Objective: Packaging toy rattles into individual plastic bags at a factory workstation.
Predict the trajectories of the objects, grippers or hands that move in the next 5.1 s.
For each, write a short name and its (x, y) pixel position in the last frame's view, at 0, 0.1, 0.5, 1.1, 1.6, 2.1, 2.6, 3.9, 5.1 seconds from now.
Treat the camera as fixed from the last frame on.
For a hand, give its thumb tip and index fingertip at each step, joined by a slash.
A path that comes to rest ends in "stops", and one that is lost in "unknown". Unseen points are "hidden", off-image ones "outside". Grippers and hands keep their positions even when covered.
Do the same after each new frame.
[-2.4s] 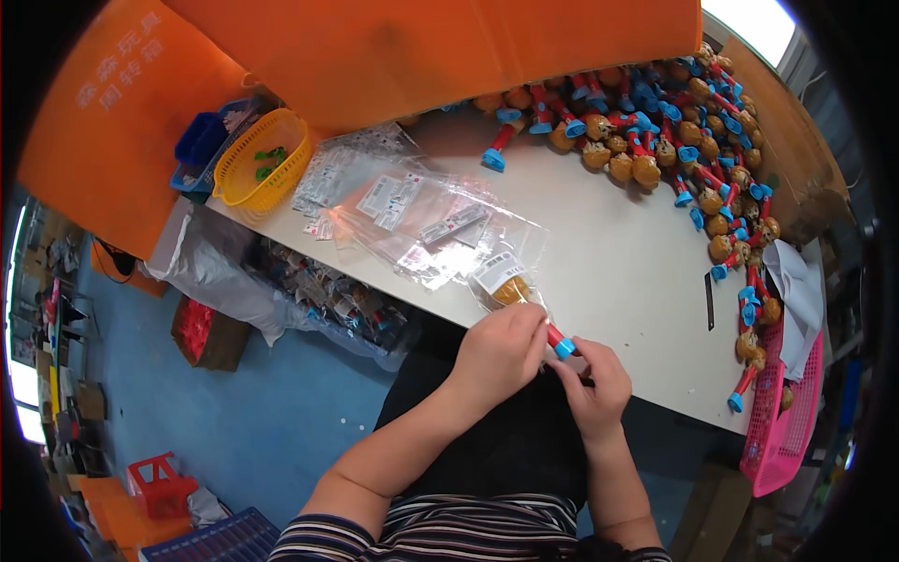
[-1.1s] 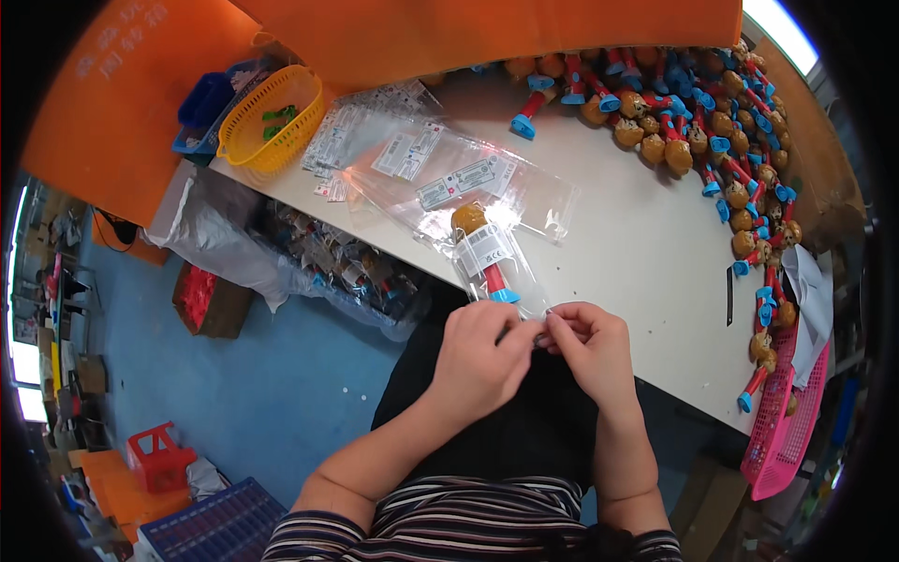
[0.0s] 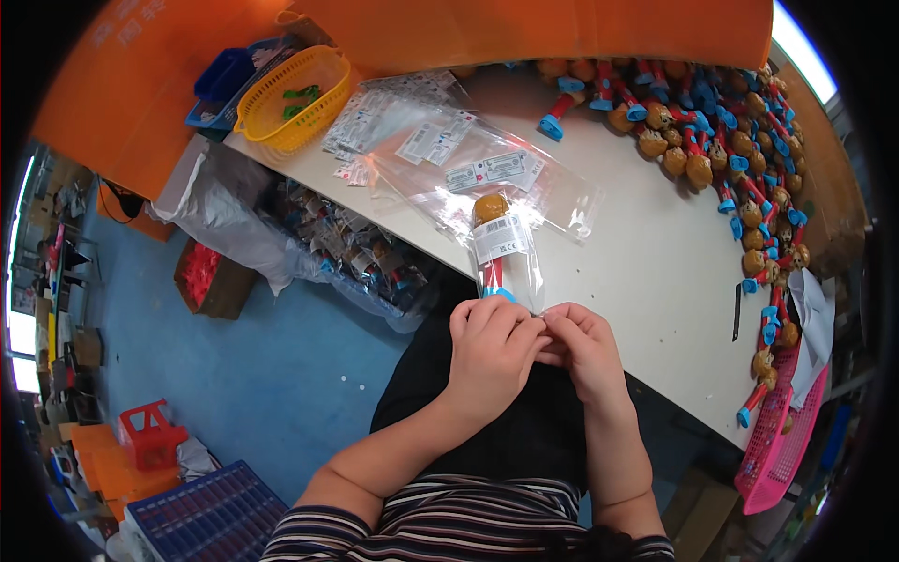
toy rattle with brown head, red handle and blue base: (493, 249) (492, 249) (496, 246) (495, 243) (520, 240) (511, 240) (512, 239) (519, 245) (539, 279)
clear plastic bag with barcode label: (499, 240) (498, 241) (501, 238) (502, 235) (524, 236) (517, 237) (517, 235) (521, 241) (541, 275)
left hand: (541, 339)/(541, 328) (540, 340)/(540, 329) (526, 351)/(524, 342) (532, 343)/(534, 330) (269, 185)/(284, 184) (342, 112)/(336, 100) (498, 334)/(506, 318) (509, 310)/(493, 305) (525, 316)/(508, 293)
right hand: (553, 312)/(540, 319) (552, 313)/(539, 320) (552, 309)/(541, 318) (547, 311)/(539, 320) (562, 302)/(555, 313) (564, 316)/(557, 319) (569, 322)/(556, 310) (570, 308)/(577, 308) (562, 326)/(601, 289)

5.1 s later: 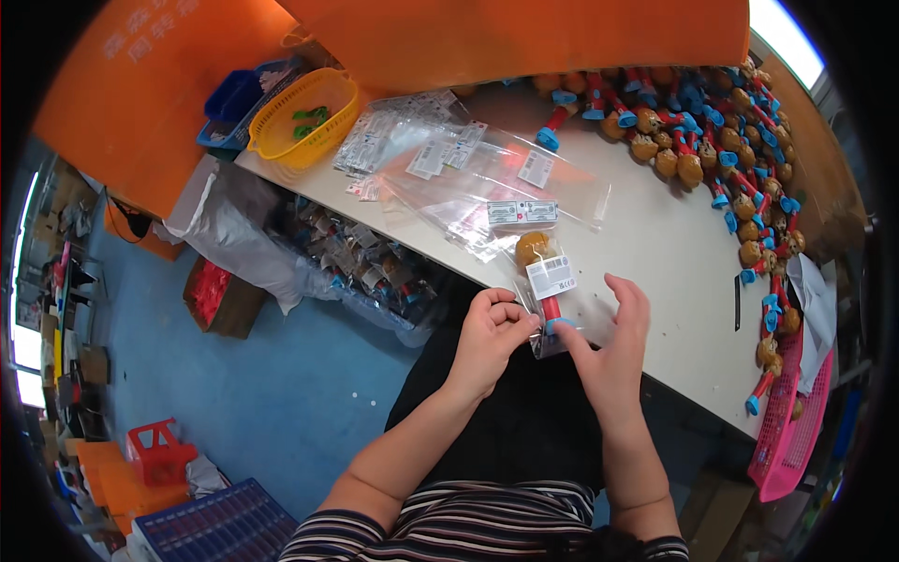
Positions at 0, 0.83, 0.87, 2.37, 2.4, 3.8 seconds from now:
toy rattle with brown head, red handle and blue base: (544, 281) (550, 341) (549, 343) (561, 350) (560, 349) (523, 362)
clear plastic bag with barcode label: (545, 277) (536, 328) (536, 329) (565, 338) (564, 337) (513, 356)
left hand: (532, 317)/(515, 297) (543, 325)/(535, 289) (545, 330)/(537, 294) (532, 274)/(575, 300) (536, 273)/(579, 300) (498, 372)/(524, 310)
right hand: (568, 324)/(603, 287) (566, 396)/(614, 348) (566, 397)/(613, 350) (589, 387)/(555, 373) (589, 388)/(552, 376) (537, 410)/(558, 353)

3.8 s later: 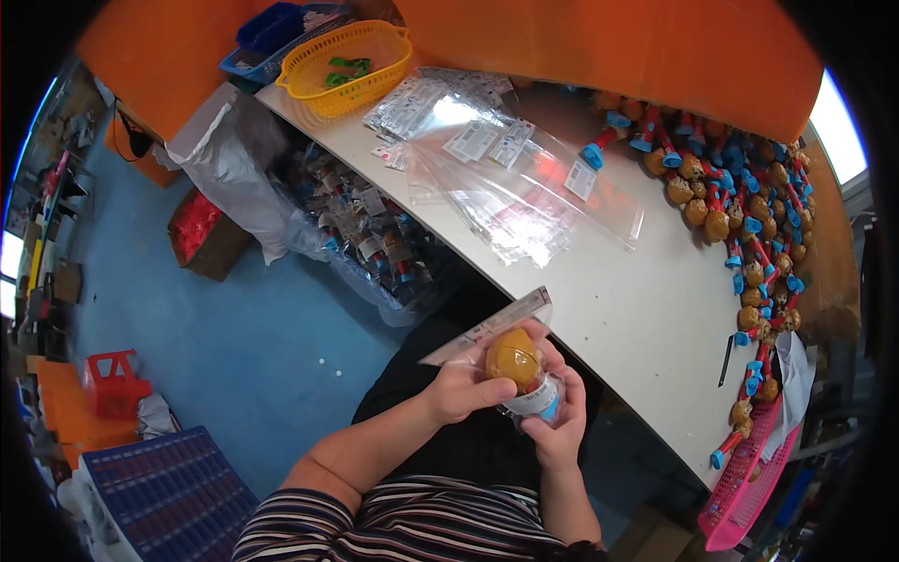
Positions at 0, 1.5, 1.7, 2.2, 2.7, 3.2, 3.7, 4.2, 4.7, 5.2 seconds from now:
toy rattle with brown head, red handle and blue base: (524, 377) (454, 362) (416, 288) hidden hidden hidden hidden hidden hidden hidden
clear plastic bag with barcode label: (515, 368) (448, 351) (409, 279) hidden hidden hidden hidden hidden hidden hidden
clear plastic bag with barcode label: hidden hidden hidden hidden (500, 168) (512, 189) (516, 194) (515, 191) (520, 193) (547, 208)
left hand: (506, 386)/(539, 324) (439, 313)/(449, 304) (395, 250)/(402, 247) (373, 154)/(368, 145) (544, 222)/(545, 212) (555, 275)/(546, 248) (539, 253)/(536, 240) (543, 250)/(537, 230) (545, 266)/(544, 254) (557, 275)/(556, 256)
right hand: (525, 425)/(554, 372) (499, 396)/(522, 363) (506, 398)/(523, 362) (515, 397)/(516, 385) (586, 345)/(576, 339) (571, 246)/(558, 259) (594, 260)/(595, 274) (562, 255)/(558, 267) (585, 248)/(586, 266) (575, 260)/(560, 268)

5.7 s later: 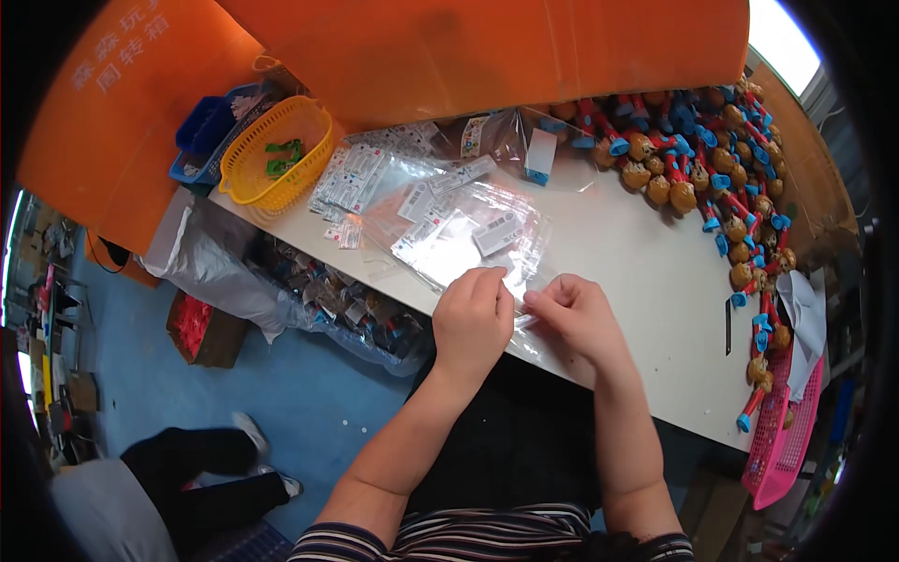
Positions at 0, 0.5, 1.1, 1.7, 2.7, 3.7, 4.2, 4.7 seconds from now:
toy rattle with brown head, red handle and blue base: hidden (639, 156) (616, 208) (595, 188) (591, 319) (624, 365) (615, 358) (622, 343)
clear plastic bag with barcode label: (493, 237) (480, 238) (507, 246) (508, 245) (509, 250) (552, 262) (546, 269) (516, 300)
left hand: (500, 291)/(501, 276) (497, 299)/(504, 280) (521, 307)/(531, 295) (521, 300)/(530, 290) (537, 295)/(533, 284) (577, 319)/(570, 316) (579, 310)/(578, 305) (590, 315)/(588, 307)
right hand: (539, 288)/(547, 300) (623, 155)/(644, 137) (622, 248)/(623, 231) (617, 200)/(607, 172) (617, 332)/(619, 328) (649, 382)/(656, 376) (624, 384)/(641, 382) (620, 371)/(639, 373)

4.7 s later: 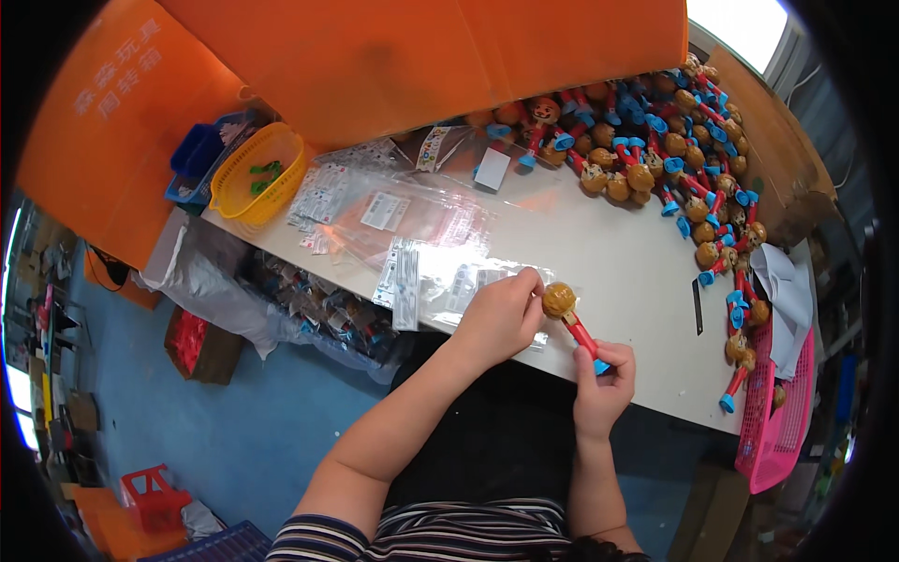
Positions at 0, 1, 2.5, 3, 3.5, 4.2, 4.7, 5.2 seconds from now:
toy rattle with brown head, red handle and blue base: (575, 326) (547, 319) (607, 276) (503, 309) (505, 289) (524, 279) (506, 273) (498, 274)
clear plastic bag with barcode label: (464, 291) (455, 295) (604, 243) (487, 296) (500, 277) (520, 272) (504, 271) (495, 273)
left hand: (536, 300)/(534, 292) (534, 307)/(530, 301) (603, 323)/(610, 308) (546, 355)/(560, 334) (539, 341)/(541, 329) (518, 338)/(520, 324) (505, 334)/(504, 325) (508, 336)/(509, 329)
right hand: (577, 354)/(595, 353) (552, 341)/(568, 340) (609, 322)/(628, 308) (543, 361)/(552, 333) (541, 356)/(552, 326) (538, 330)/(546, 305) (533, 340)/(553, 324) (520, 339)/(531, 318)

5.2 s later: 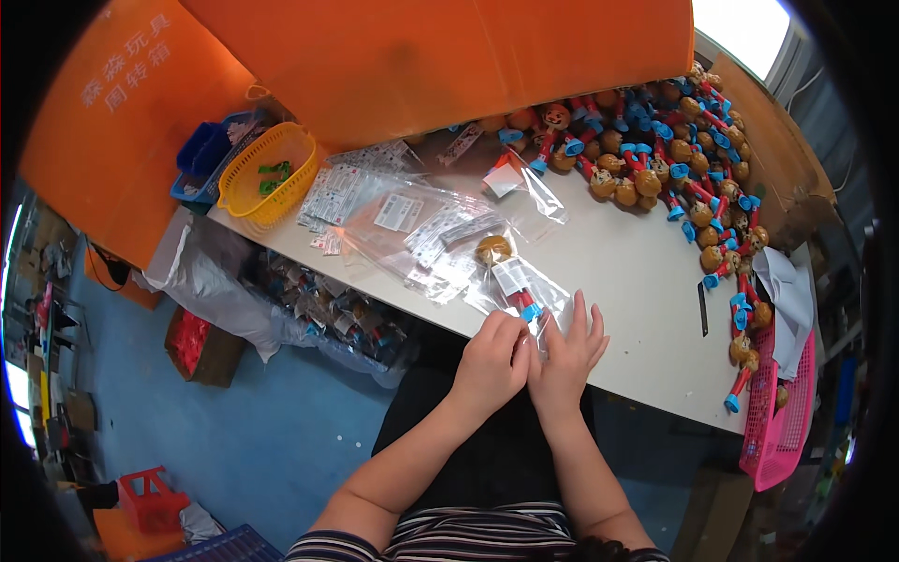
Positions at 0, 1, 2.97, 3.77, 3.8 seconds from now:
clear plastic bag with barcode label: (508, 275) (506, 277) (504, 281) (530, 287) (531, 289)
left hand: (522, 338)/(523, 331) (502, 343)/(503, 334) (360, 219)/(351, 204) (491, 361)/(499, 349) (492, 361)/(498, 350)
right hand: (533, 341)/(543, 321) (531, 345)/(538, 334) (562, 352)/(573, 349) (557, 361)/(556, 350) (557, 361)/(557, 351)

